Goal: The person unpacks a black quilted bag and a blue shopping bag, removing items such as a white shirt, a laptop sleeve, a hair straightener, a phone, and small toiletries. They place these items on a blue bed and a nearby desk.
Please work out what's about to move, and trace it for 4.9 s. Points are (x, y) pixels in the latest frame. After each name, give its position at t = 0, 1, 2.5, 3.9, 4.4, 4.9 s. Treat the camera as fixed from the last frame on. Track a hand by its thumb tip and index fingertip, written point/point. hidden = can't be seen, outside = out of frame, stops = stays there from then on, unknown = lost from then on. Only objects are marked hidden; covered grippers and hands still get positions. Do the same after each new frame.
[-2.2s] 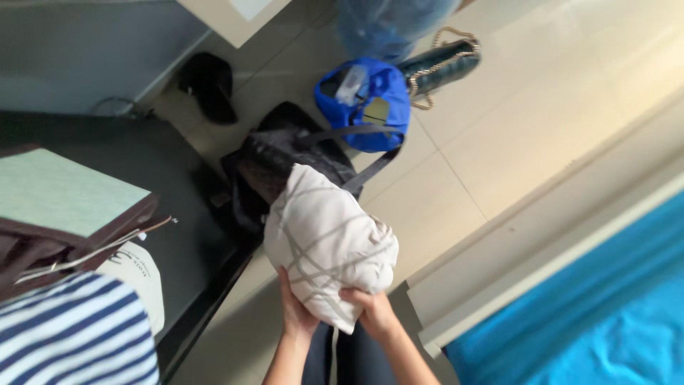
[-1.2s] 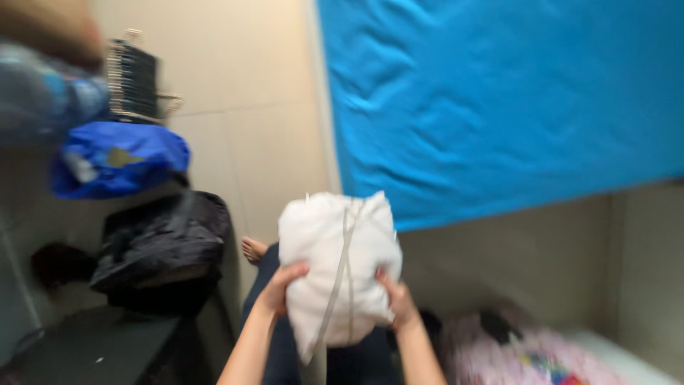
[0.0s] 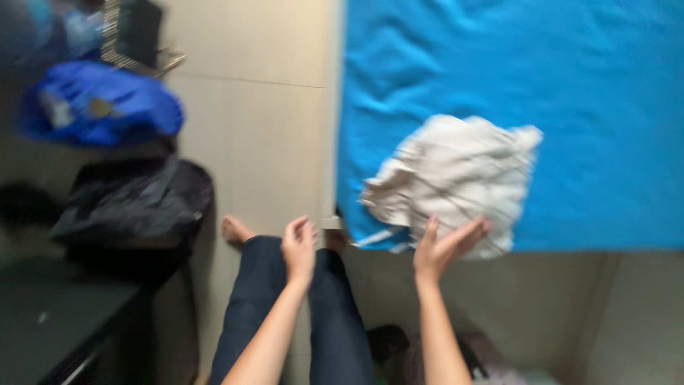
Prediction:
white drawstring cloth bundle: (457, 184) hidden hidden hidden (443, 181) (443, 181)
black quilted bag: (134, 212) (135, 215) (138, 175) (137, 196) (145, 218) (145, 218)
black zippered toiletry pouch: hidden hidden hidden (84, 202) (110, 245) outside
small rose-gold bottle: hidden hidden hidden (113, 202) (195, 269) outside
left hand: (308, 226)/(307, 220) (179, 269)/(184, 285) (132, 221)/(147, 219) (142, 231)/(155, 227) (31, 265)/(64, 229) outside/(176, 364)
right hand: (434, 217)/(481, 215) (141, 247)/(127, 243) (154, 187)/(150, 184) (102, 212)/(108, 206) (172, 279)/(170, 263) outside

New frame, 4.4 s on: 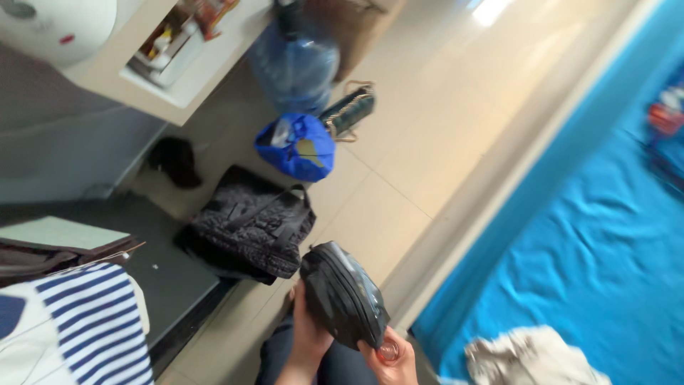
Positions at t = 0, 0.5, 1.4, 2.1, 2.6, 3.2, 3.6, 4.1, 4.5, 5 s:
black zippered toiletry pouch: (342, 294) outside outside outside outside outside outside outside outside outside
small rose-gold bottle: (387, 350) outside outside hidden hidden hidden hidden outside outside outside
left hand: (298, 280)/(323, 265) outside outside outside outside outside outside outside outside outside
right hand: (363, 344)/(365, 330) outside outside outside outside outside outside outside outside outside

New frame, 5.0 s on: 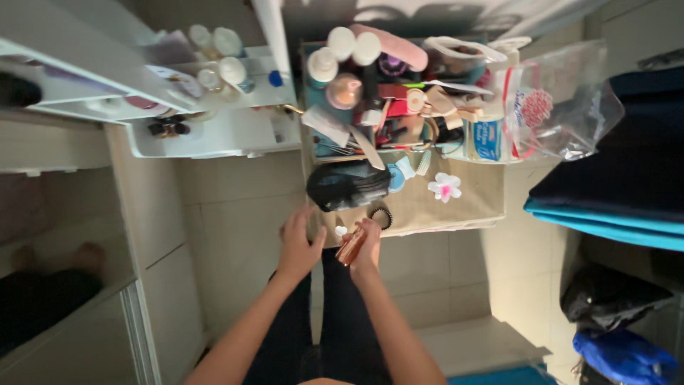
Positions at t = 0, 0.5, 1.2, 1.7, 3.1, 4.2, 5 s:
small rose-gold bottle: (351, 246) (259, 219) (3, 150) outside hidden hidden hidden
left hand: (323, 229)/(313, 208) (268, 230)/(255, 211) (37, 155)/outside (57, 137)/outside (278, 301)/(283, 292) outside (678, 336)/(675, 330)
right hand: (365, 222)/(364, 218) (243, 227)/(247, 203) outside outside (295, 317)/(293, 300) outside outside

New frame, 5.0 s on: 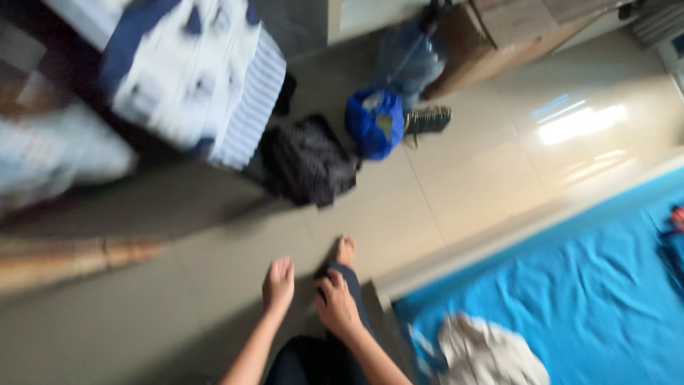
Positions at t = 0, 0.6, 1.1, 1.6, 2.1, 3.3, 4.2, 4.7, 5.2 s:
black quilted bag: (308, 160) (308, 160) (304, 156) (309, 151) (334, 138) (337, 136) (364, 134) hidden hidden
pink quilted laptop sleeve: hidden hidden hidden (312, 153) (312, 153) (341, 127) (410, 219) (539, 176) (674, 118)
left hand: (292, 267)/(288, 261) (295, 200)/(284, 201) (285, 191)/(276, 192) (283, 190)/(279, 194) (309, 182)/(311, 184) (324, 181)/(317, 182) (382, 212)/(378, 214) (500, 165)/(494, 160) (621, 121)/(607, 119)
right hand: (317, 296)/(317, 281) (309, 194)/(308, 181) (308, 191)/(309, 177) (341, 166)/(340, 153) (363, 153)/(365, 134) (344, 153)/(350, 159) (423, 271)/(423, 273) (544, 244)/(539, 249) (676, 161)/(665, 173)

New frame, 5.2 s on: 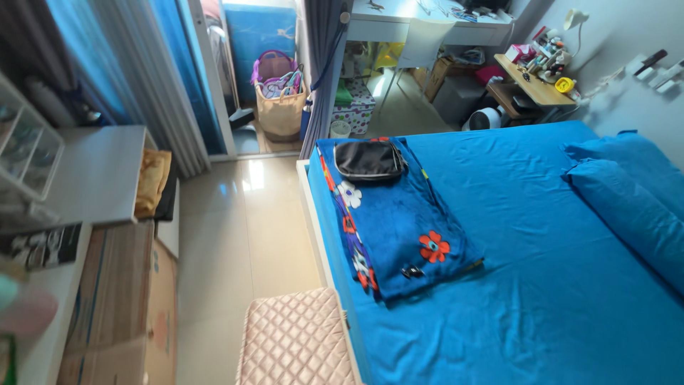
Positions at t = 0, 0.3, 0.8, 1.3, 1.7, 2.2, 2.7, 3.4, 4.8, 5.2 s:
pink quilted laptop sleeve: (297, 344) (281, 260) (302, 106) (314, 39) (332, 36) (385, 26) outside outside outside hidden
left hand: (286, 379)/(278, 364) (255, 291)/(251, 279) (280, 141)/(278, 140) (294, 66)/(295, 70) (316, 46)/(317, 52) (364, 46)/(366, 50) (391, 20)/(389, 23) (405, 3)/(395, 7) (409, 16)/(405, 15) (417, 37)/(414, 39)
right hand: (341, 372)/(346, 352) (305, 295)/(321, 276) (320, 145)/(325, 150) (327, 87)/(330, 94) (332, 94)/(337, 103) (384, 73)/(390, 80) (419, 16)/(420, 23) outside/(428, 0) (406, 16)/(401, 12) (413, 40)/(411, 40)

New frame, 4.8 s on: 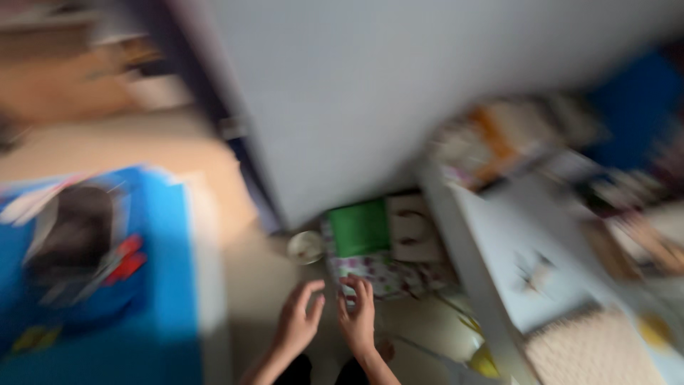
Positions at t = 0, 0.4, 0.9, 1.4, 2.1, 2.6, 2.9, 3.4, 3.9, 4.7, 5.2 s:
left hand: (322, 297)/(320, 284) (153, 280)/(148, 270) (43, 207)/(34, 207) outside outside outside outside outside outside outside outside
right hand: (340, 293)/(343, 278) (188, 282)/(181, 273) (53, 197)/(39, 191) (18, 111)/(10, 106) (15, 10)/(5, 7) outside outside outside outside outside outside

